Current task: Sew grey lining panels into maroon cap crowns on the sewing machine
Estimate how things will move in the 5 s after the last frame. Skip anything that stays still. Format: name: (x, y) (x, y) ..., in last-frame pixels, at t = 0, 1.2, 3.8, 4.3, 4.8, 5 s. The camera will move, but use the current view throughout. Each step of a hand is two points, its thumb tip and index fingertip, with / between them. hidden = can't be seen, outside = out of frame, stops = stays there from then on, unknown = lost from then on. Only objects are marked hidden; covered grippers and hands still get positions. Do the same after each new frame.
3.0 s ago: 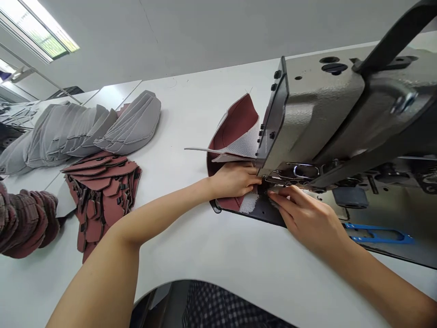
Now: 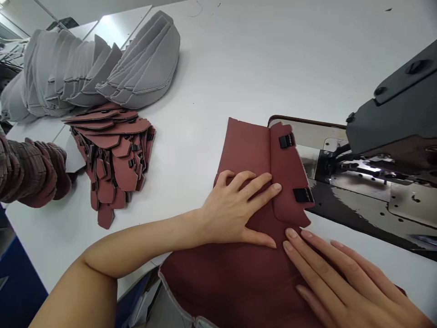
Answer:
maroon fabric crown panel with grey lining: (249, 246) (281, 235) (290, 171) stops
rounded grey lining panel with maroon back: hidden hidden hidden outside (302, 293) (286, 292)
left hand: (278, 248)/(277, 186) (304, 205)/(301, 191) (31, 177)/(27, 171) unknown
right hand: (311, 288)/(286, 248) (354, 229)/(310, 200) unknown

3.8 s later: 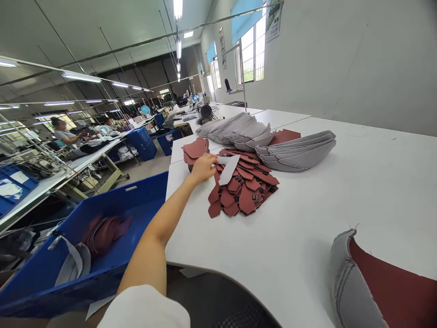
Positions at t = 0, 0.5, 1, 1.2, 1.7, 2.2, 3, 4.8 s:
maroon fabric crown panel with grey lining: (389, 290) (389, 290) (389, 290) (389, 290) (389, 290) (389, 290) outside outside
rounded grey lining panel with maroon back: hidden (241, 136) outside outside outside outside hidden hidden
left hand: (218, 167)/(217, 164) (231, 128)/(232, 121) (339, 309)/(342, 294) outside/(345, 300) outside outside outside outside

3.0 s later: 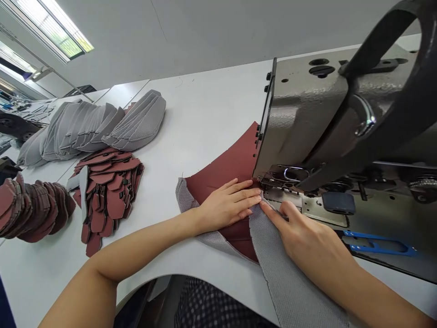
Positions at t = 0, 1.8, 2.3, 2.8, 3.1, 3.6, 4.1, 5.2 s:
maroon fabric crown panel with grey lining: (229, 191) (230, 185) (230, 183) (229, 182) (229, 183) (229, 182) (224, 182) (226, 180)
rounded grey lining panel with maroon back: (290, 278) hidden (308, 280) (304, 279) (304, 277) (305, 279) (276, 279) (235, 204)
left hand: (252, 212)/(260, 198) (253, 207)/(258, 190) (253, 207)/(259, 189) (254, 205)/(260, 189) (253, 206)/(259, 189) (253, 206)/(259, 189) (334, 301)/(286, 208) (247, 211)/(253, 210)

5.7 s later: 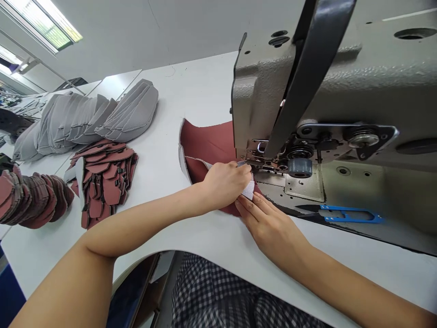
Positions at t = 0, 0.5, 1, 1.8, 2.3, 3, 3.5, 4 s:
maroon fabric crown panel with grey lining: (213, 157) (214, 150) (218, 143) (222, 135) (220, 132) (227, 122) (231, 112) (230, 111)
rounded grey lining panel with maroon back: (220, 175) (217, 177) (219, 168) (215, 159) (216, 165) (216, 151) (218, 141) (218, 142)
left hand: (236, 181)/(239, 184) (241, 199)/(245, 199) (241, 186)/(250, 185) (235, 183)/(240, 188) (239, 193)/(247, 194) (235, 181)/(244, 183) (238, 165)/(246, 169) (237, 166)/(247, 169)
right hand: (250, 217)/(238, 201) (219, 245)/(224, 218) (213, 228)/(222, 200) (208, 227)/(216, 193) (207, 228)/(217, 198) (208, 206)/(219, 183) (210, 190)/(221, 171) (210, 189)/(220, 171)

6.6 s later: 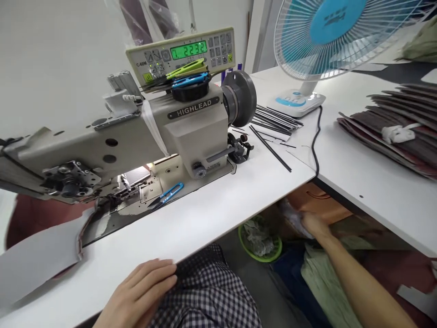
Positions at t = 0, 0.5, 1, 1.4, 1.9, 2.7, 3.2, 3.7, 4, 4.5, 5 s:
clear plastic bag: (294, 219) (294, 216) (294, 213) (230, 251) outside outside outside outside outside outside outside
left hand: (158, 296)/(176, 280) (192, 276)/(211, 266) (201, 268)/(210, 264) (212, 303)/(227, 286) outside outside outside outside/(117, 327) outside outside outside

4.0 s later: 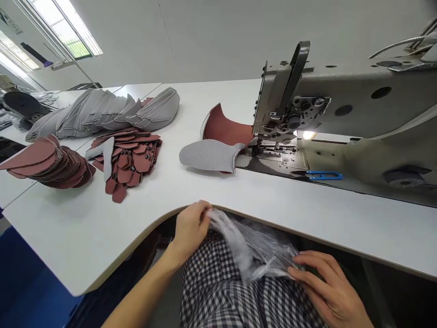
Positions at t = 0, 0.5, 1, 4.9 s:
clear plastic bag: (251, 248) (221, 233) (230, 227) (231, 252)
left hand: (210, 216)/(216, 215) (221, 219)/(213, 223) (220, 219)/(229, 218) (199, 221)/(201, 220)
right hand: (300, 272)/(289, 269) (254, 241)/(232, 229) (241, 227)/(230, 217) (249, 241)/(249, 239)

